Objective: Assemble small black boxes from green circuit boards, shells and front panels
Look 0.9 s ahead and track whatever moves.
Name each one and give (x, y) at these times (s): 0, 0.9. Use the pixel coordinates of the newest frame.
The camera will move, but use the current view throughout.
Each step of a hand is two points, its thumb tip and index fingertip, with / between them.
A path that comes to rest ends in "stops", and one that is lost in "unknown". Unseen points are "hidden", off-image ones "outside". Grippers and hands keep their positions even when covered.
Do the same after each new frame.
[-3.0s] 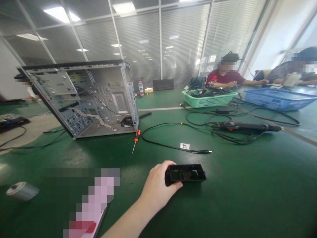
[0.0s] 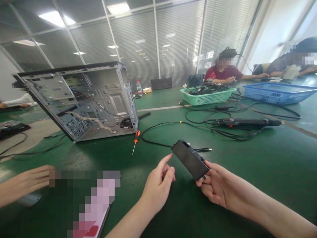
empty black shell with cutouts: (190, 160) (186, 168)
left hand: (172, 166)/(173, 155) (180, 180)/(176, 165)
right hand: (199, 162)/(197, 175) (203, 173)/(200, 165)

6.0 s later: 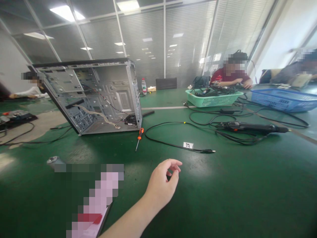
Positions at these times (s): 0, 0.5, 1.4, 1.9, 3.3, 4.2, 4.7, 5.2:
black box shell with front panel: hidden (243, 169) (192, 175) (189, 169) (196, 171) (190, 171) (188, 173) (182, 174)
green circuit board: hidden (243, 162) (190, 173) (188, 162) hidden (190, 169) (189, 170) (187, 169)
left hand: (175, 172)/(182, 166) (177, 168)/(180, 161) (186, 184)/(183, 161) (182, 172)/(173, 153) (178, 161)/(177, 173) (181, 180)/(182, 164) (182, 182)/(179, 162) (181, 181)/(179, 166)

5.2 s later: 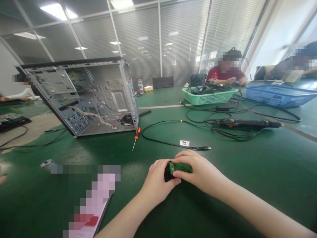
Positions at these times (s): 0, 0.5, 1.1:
green circuit board: (182, 167) (177, 166) (192, 155)
right hand: (174, 173)/(171, 165) (176, 166)/(172, 160) (190, 137)/(186, 140)

